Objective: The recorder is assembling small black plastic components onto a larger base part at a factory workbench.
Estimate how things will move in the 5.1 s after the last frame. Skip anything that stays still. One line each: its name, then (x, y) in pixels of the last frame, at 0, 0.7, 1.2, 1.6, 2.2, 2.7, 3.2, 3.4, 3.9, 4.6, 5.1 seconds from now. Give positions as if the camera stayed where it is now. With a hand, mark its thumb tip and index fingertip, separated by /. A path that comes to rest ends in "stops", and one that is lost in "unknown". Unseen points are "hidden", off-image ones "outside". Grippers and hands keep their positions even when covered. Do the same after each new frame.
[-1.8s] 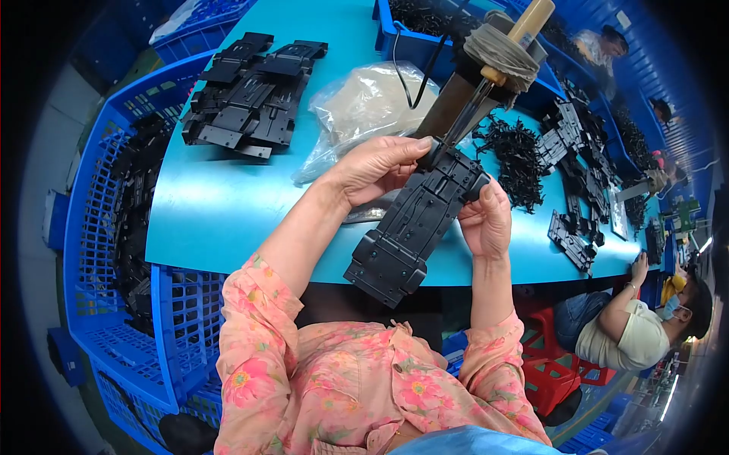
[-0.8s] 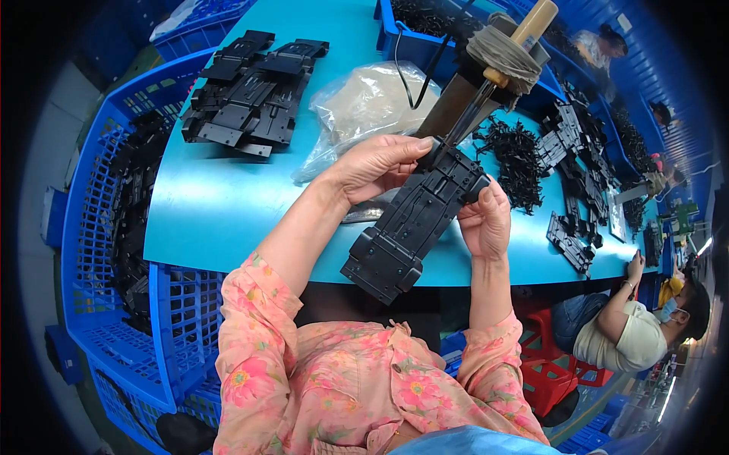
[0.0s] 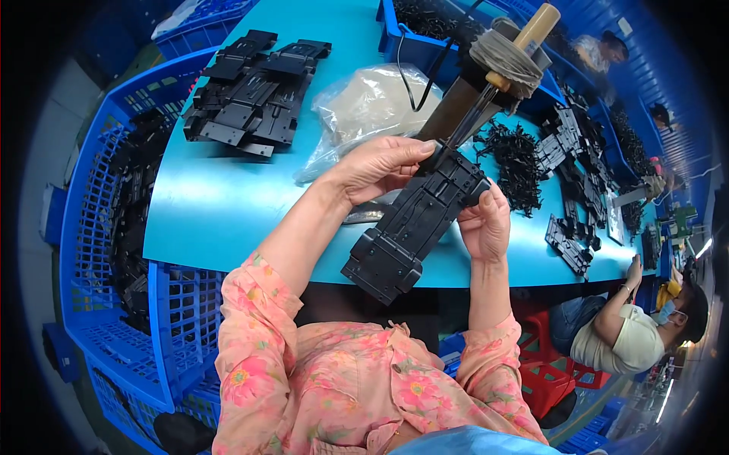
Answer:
black plastic toy car chassis: (416, 221) (416, 221) (411, 219) (394, 207) (385, 204) (385, 203) (386, 203) (384, 203) (385, 202) (387, 201) (387, 207)
left hand: (431, 144)/(435, 157) (430, 147)/(438, 158) (424, 145)/(426, 155) (403, 132)/(406, 142) (397, 121)/(405, 136) (397, 122)/(404, 137) (395, 119)/(404, 135) (393, 119)/(403, 135) (393, 119)/(402, 133) (393, 122)/(400, 135) (394, 127)/(398, 141)
right hand: (490, 193)/(472, 181) (490, 194)/(472, 181) (480, 184)/(462, 177) (461, 172)/(455, 178) (462, 164)/(439, 162) (464, 164)/(439, 159) (463, 164)/(437, 159) (463, 163)/(437, 158) (462, 163)/(436, 157) (461, 164)/(440, 158) (460, 166)/(441, 162)

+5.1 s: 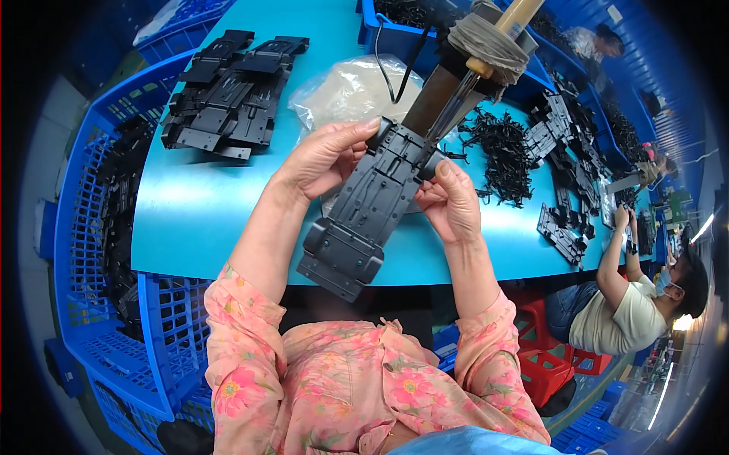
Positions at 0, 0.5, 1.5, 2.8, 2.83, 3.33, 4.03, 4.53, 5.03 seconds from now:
black plastic toy car chassis: (371, 205) (413, 221) (410, 220) (463, 281) (472, 277) hidden hidden hidden hidden
black plastic toy car chassis: (233, 92) (233, 92) (233, 92) (233, 92) (233, 92) (233, 92) (233, 92) (244, 66) (279, 232)
left hand: (375, 121)/(379, 135) (403, 143)/(412, 156) (412, 137)/(416, 151) (343, 100)/(357, 104) (342, 100)/(357, 104) (265, 128)/(281, 125) (265, 73)/(248, 43) (237, 77)/(252, 54) (227, 318)/(242, 313)
right hand: (446, 158)/(426, 155) (468, 168)/(473, 184) (476, 167)/(468, 173) (524, 256)/(517, 250) (533, 261)/(527, 254) (598, 190)/(595, 189) (566, 199)/(557, 192) (548, 257)/(539, 249) (401, 257)/(370, 241)

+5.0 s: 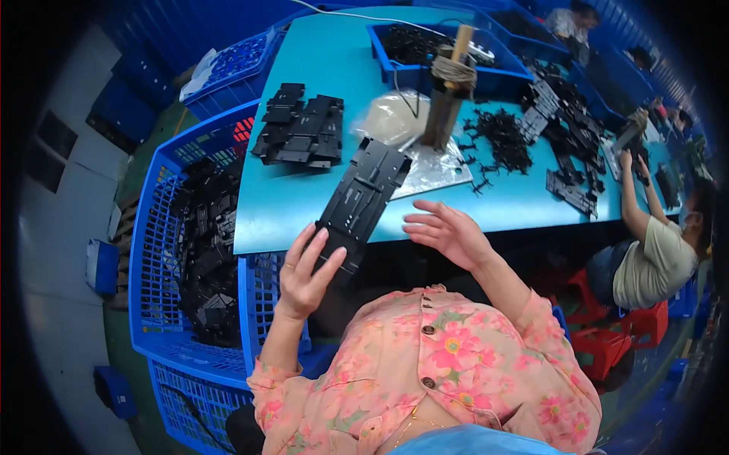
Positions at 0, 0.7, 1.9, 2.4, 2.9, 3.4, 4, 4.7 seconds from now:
black plastic toy car chassis: (361, 205) (426, 265) (391, 235) (393, 235) (410, 232) (441, 250) (446, 249) (449, 249)
small black plastic clip: (483, 185) (483, 185) (489, 186) (491, 197) (486, 199) (440, 202) (449, 203) (451, 206)
left hand: (328, 263)/(341, 251) (425, 279)/(414, 226) (379, 215)/(388, 205) (383, 213)/(388, 205) (405, 207)/(416, 206) (450, 233)/(442, 211) (457, 234)/(449, 209) (460, 235)/(452, 208)
right hand: (439, 208)/(419, 206) (449, 276)/(433, 256) (493, 193)/(490, 191) (510, 191)/(511, 189) (494, 206)/(491, 198) (451, 212)/(448, 198) (462, 211)/(456, 200) (464, 215)/(459, 203)

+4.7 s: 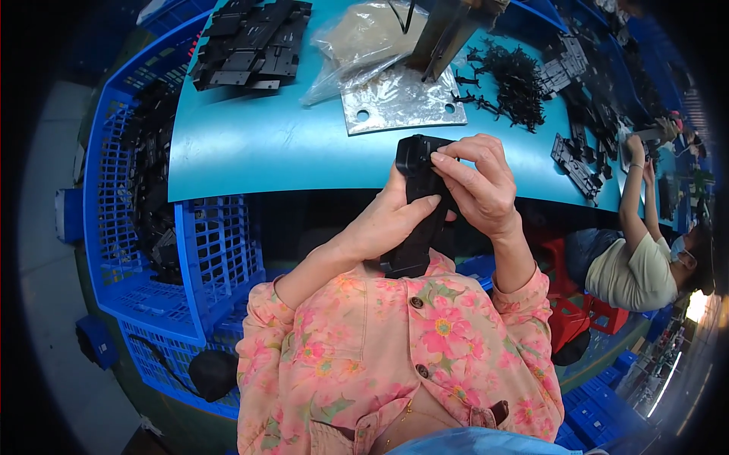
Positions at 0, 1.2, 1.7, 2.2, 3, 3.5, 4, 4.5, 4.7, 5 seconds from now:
black plastic toy car chassis: (418, 208) (413, 207) (407, 206) (406, 205) (399, 206) (400, 201) (396, 179) (397, 180) (394, 180) (383, 196)
small black plastic clip: (431, 157) (422, 155) (414, 142) (420, 148) (413, 153) (422, 154) (427, 157) (429, 161) (426, 161) (415, 157)
left hand: (436, 197)/(431, 156) (432, 198)/(426, 157) (391, 144)/(418, 152) (401, 141)/(423, 152) (399, 147)/(409, 154) (410, 163)/(413, 159) (414, 178)/(405, 146) (414, 185)/(405, 150) (410, 183)/(403, 150) (391, 173)/(388, 148)
right hand: (446, 170)/(442, 158) (437, 170)/(438, 160) (440, 167)/(414, 151) (443, 166)/(429, 144) (433, 170)/(442, 133) (441, 168)/(445, 153) (442, 172)/(444, 161) (446, 177)/(444, 168) (442, 176)/(442, 166) (431, 169)/(428, 158)

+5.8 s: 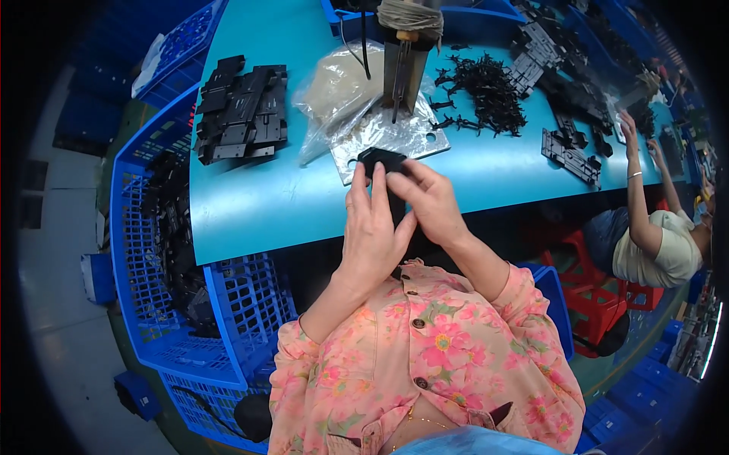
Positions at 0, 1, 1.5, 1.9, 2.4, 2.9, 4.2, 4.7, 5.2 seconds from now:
black plastic toy car chassis: (391, 205) (409, 198) (412, 194) (408, 192) stops
left hand: (402, 210)/(372, 166) (375, 142)/(388, 147) (375, 128)/(390, 137) stops
right hand: (397, 180)/(391, 165) (433, 138)/(420, 145) (440, 131)/(427, 139) stops

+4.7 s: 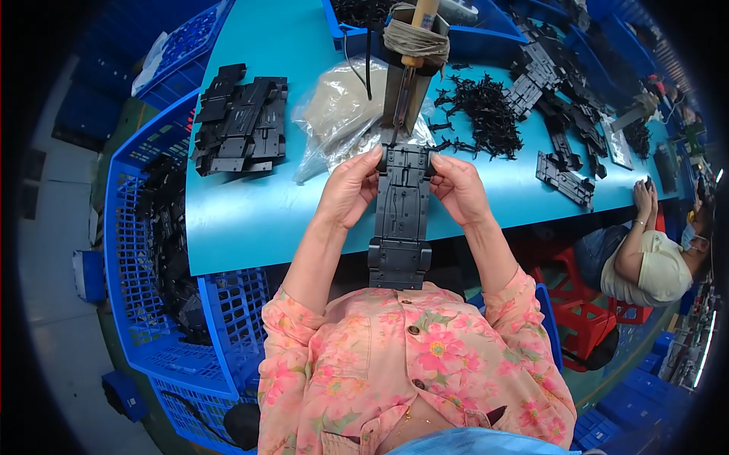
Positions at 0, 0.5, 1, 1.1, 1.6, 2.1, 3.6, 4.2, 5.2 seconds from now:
black plastic toy car chassis: (401, 214) (401, 214) (399, 214) (398, 214) (378, 213) (367, 209) (370, 209) (371, 207) (395, 207)
left hand: (376, 147)/(389, 153) (374, 146)/(389, 153) (372, 151)/(384, 158) (369, 152)/(382, 159) (350, 147)/(364, 155) (345, 138)/(358, 146) (346, 137)/(359, 147) (346, 138)/(360, 148) (374, 141)/(385, 153)
right hand: (437, 157)/(423, 161) (438, 156)/(423, 161) (433, 158)/(418, 161) (432, 158)/(419, 162) (415, 155)/(400, 162) (414, 154)/(398, 162) (418, 153)/(402, 161) (417, 151)/(400, 160) (436, 152)/(427, 161)

